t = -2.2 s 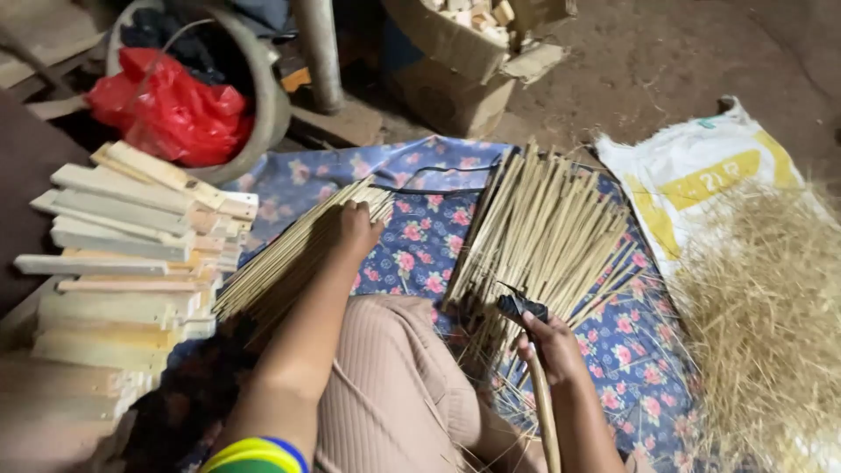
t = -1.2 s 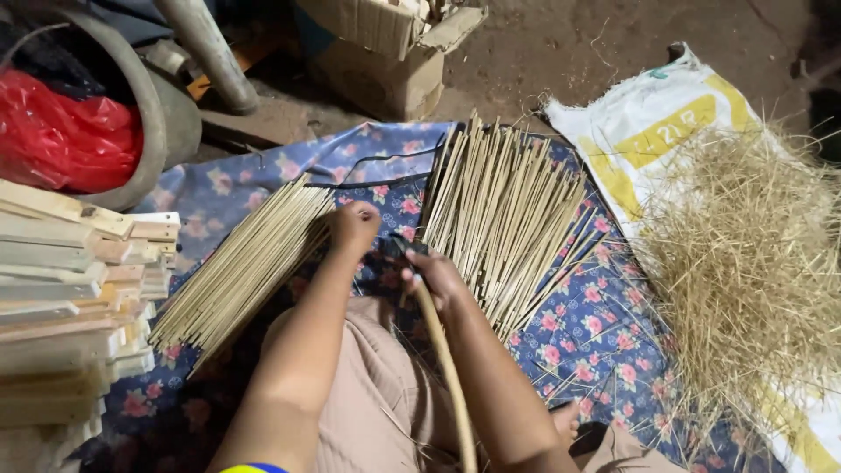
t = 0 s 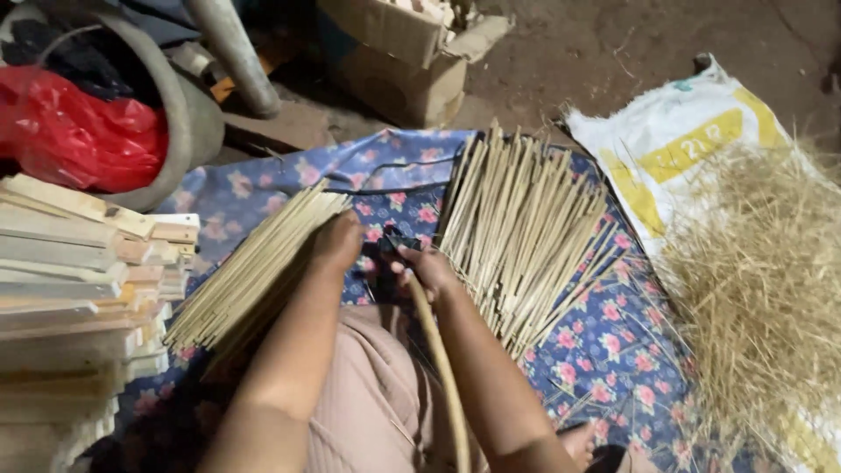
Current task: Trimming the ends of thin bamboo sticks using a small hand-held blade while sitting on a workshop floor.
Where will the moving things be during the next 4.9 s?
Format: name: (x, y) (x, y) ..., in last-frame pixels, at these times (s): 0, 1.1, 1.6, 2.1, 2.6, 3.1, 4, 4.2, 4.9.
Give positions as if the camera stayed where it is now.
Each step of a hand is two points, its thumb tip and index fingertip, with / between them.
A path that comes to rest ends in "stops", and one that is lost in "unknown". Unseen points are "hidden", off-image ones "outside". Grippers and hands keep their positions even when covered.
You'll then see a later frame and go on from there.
knife with long curved wooden handle: (435, 344) (524, 401) (641, 467) outside outside outside outside outside outside
thin bamboo stick: hidden hidden hidden (588, 278) (629, 379) (615, 423) (642, 457) (617, 443) (629, 463)
left hand: (358, 244)/(362, 242) (345, 252)/(332, 248) (513, 316)/(516, 312) (555, 316)/(551, 313) (570, 397)/(575, 389) (538, 446)/(539, 442) outside/(537, 471) (540, 468)/(547, 468) outside
right hand: (405, 249)/(408, 253) (512, 318)/(513, 317) (660, 367)/(652, 365) (727, 414)/(727, 416) (697, 410)/(696, 409) (569, 449)/(565, 443) (781, 462)/(762, 448) outside/(604, 471) (681, 472)/(692, 470)

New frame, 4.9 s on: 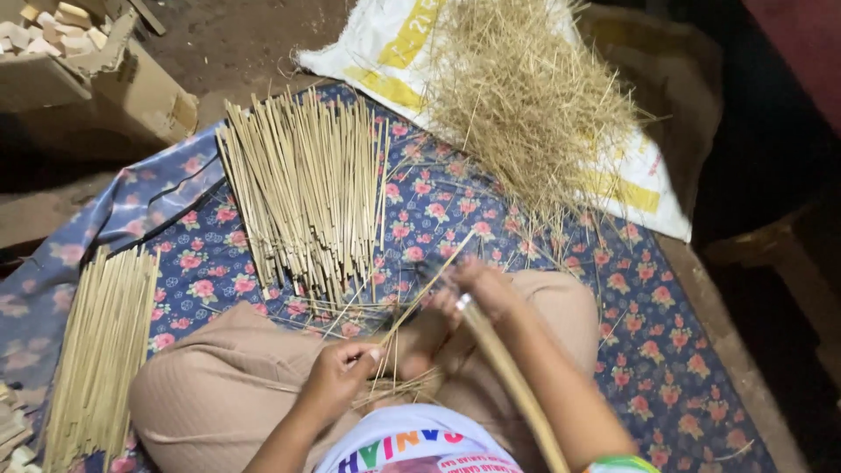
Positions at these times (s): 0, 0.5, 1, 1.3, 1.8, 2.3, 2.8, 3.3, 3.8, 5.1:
knife with long curved wooden handle: (494, 352) (505, 350) (508, 348) (471, 386) (484, 373) (527, 343) (494, 359) (501, 355) (508, 356) (479, 384)
thin bamboo stick: (423, 292) (425, 301) (430, 300) (432, 296) (439, 295) (440, 304) (434, 292) (433, 291) (420, 304) (398, 345)
left hand: (376, 357)/(386, 355) (371, 365)/(382, 363) (379, 360)/(381, 359) (382, 351)/(383, 357) (387, 353)/(391, 356) (393, 353)/(395, 356) (379, 345)/(380, 344) (372, 344)/(375, 340) (356, 353)/(357, 351) (387, 361)/(392, 362)
right hand: (452, 270)/(458, 264) (462, 270)/(461, 263) (468, 268)/(459, 263) (428, 321)/(428, 316) (442, 305)/(456, 296) (504, 249)/(501, 252) (453, 280)/(451, 276) (458, 275)/(457, 274) (470, 272)/(464, 272) (439, 310)/(457, 286)

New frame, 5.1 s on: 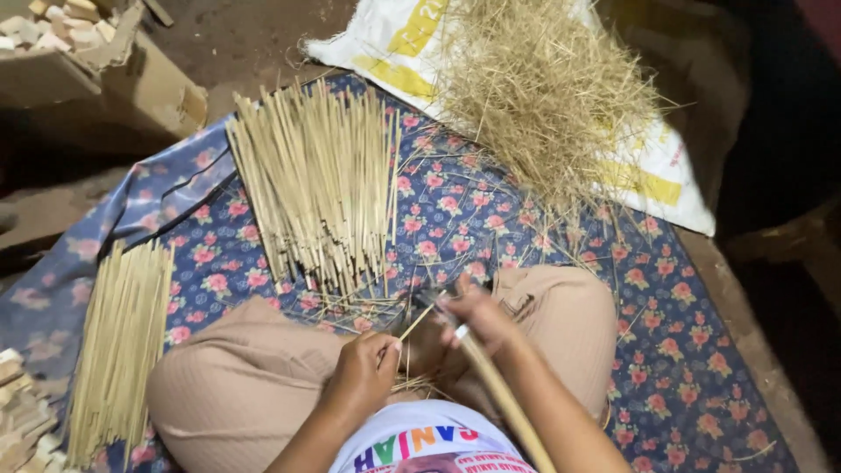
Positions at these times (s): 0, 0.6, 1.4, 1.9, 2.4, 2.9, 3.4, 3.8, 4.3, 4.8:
knife with long curved wooden handle: (486, 373) (501, 357) (467, 383) (499, 347) (466, 381) (469, 379) (482, 367) (463, 385) (475, 379) (477, 379)
thin bamboo stick: (405, 334) (254, 360) (411, 300) (419, 298) (419, 302) stops
left hand: (393, 350)/(398, 351) (257, 351)/(261, 349) (357, 358)/(360, 343) (364, 363)/(368, 354) (370, 367)/(377, 362) (372, 372)/(376, 357) (369, 373)/(376, 361) (370, 372)/(379, 364) (371, 374)/(383, 354) (371, 376)/(392, 359)
right hand: (446, 299)/(464, 274) (467, 275)/(460, 274) (415, 309)/(477, 267) (455, 270)/(458, 271) (419, 319)/(478, 265) (416, 310)/(450, 277) (434, 287)/(437, 282) (408, 321)/(408, 319) (418, 305)/(443, 284) (421, 309)/(481, 262)

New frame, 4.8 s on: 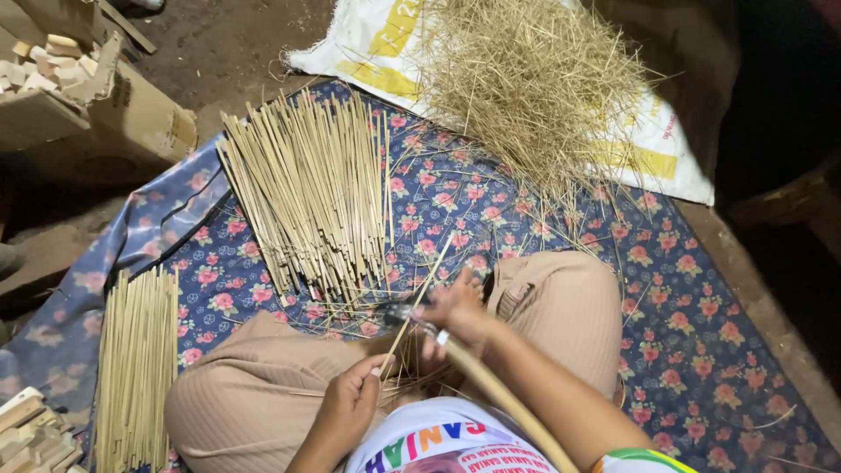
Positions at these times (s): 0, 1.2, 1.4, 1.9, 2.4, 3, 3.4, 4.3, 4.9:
knife with long curved wooden handle: (480, 374) (446, 388) (475, 357) (457, 357) (497, 335) (316, 341) (260, 352) (438, 275) (483, 308)
thin bamboo stick: (415, 306) (374, 350) (362, 365) (390, 303) (373, 343) (210, 353) (145, 376) (171, 342) (171, 342)
left hand: (375, 381)/(394, 362) (361, 364)/(367, 356) (359, 369)/(362, 366) (339, 375)/(339, 373) (300, 426)/(301, 417) (172, 460)/(171, 454) (136, 463)/(133, 462) (241, 302)/(200, 273) (218, 301)/(218, 308)
right hand: (419, 310)/(475, 258) (386, 338)/(459, 281) (421, 285)/(416, 287) (395, 296)/(391, 298) (442, 260)/(444, 260) (211, 292)/(216, 294) (144, 328)/(156, 327) (409, 220)/(410, 219) (455, 254)/(456, 261)

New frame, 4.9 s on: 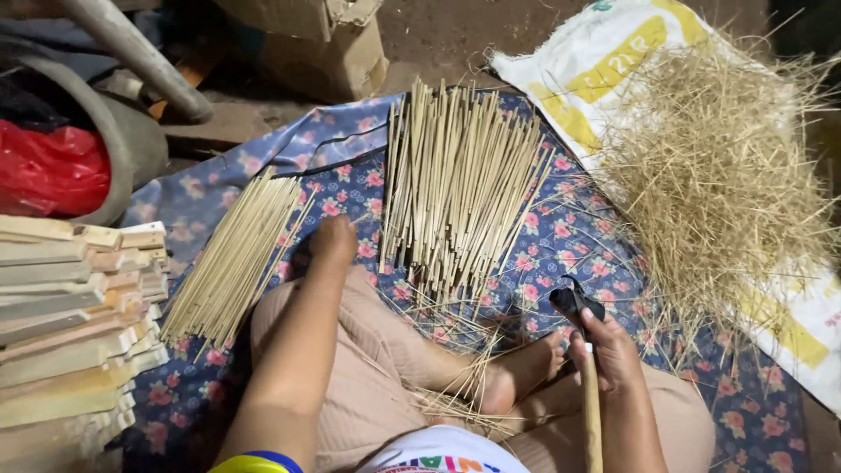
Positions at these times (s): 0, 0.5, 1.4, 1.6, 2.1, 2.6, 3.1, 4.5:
knife with long curved wooden handle: (590, 381) (589, 383) (578, 422) (596, 388) (679, 351) (682, 371) (660, 381) outside
thin bamboo stick: hidden hidden hidden hidden hidden (536, 219) (566, 204) (565, 447)
small tuft of bamboo shavings: hidden hidden (524, 337) (572, 294) (707, 212) hidden hidden hidden
left hand: (349, 229)/(345, 234) (336, 263)/(326, 258) (524, 352)/(521, 337) (579, 297)/(572, 292) (709, 218)/(710, 208) (538, 250)/(526, 241) (531, 246)/(517, 245) outside
right hand: (590, 314)/(586, 320) (588, 314)/(584, 317) (569, 316)/(571, 315) (601, 288)/(605, 288) (736, 270)/(728, 272) (725, 263)/(722, 267) (676, 305)/(669, 306) (719, 423)/(712, 414)

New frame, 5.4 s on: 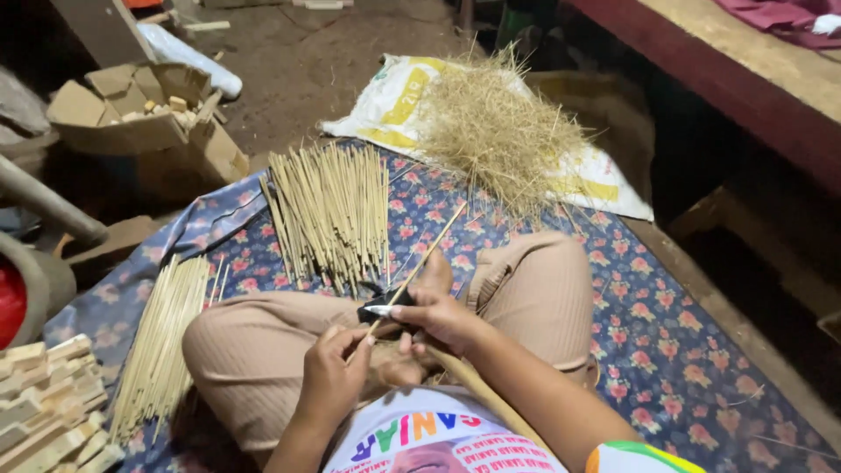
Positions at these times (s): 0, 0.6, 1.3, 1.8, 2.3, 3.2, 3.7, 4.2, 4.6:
knife with long curved wooden handle: (463, 374) (457, 394) (444, 402) (401, 380) (474, 267) (452, 294) (459, 292) (465, 283) (438, 301)
thin bamboo stick: (417, 269) (379, 294) (367, 203) (387, 265) (352, 262) (394, 245) (395, 247) (399, 261) (399, 253)
left hand: (369, 345)/(371, 334) (330, 385)/(340, 377) (287, 320)/(306, 305) (301, 349)/(315, 333) (302, 322)/(307, 317) (351, 294)/(360, 290) (355, 294)/(369, 292) (351, 313)/(365, 309) (360, 301)/(366, 303)
right hand: (398, 314)/(394, 313) (379, 315)/(425, 261) (430, 310)/(416, 292) (369, 281)/(365, 282) (436, 178)/(433, 179) (410, 237)/(416, 237) (413, 231)/(412, 231) (422, 225)/(422, 226) (394, 257)/(396, 260)

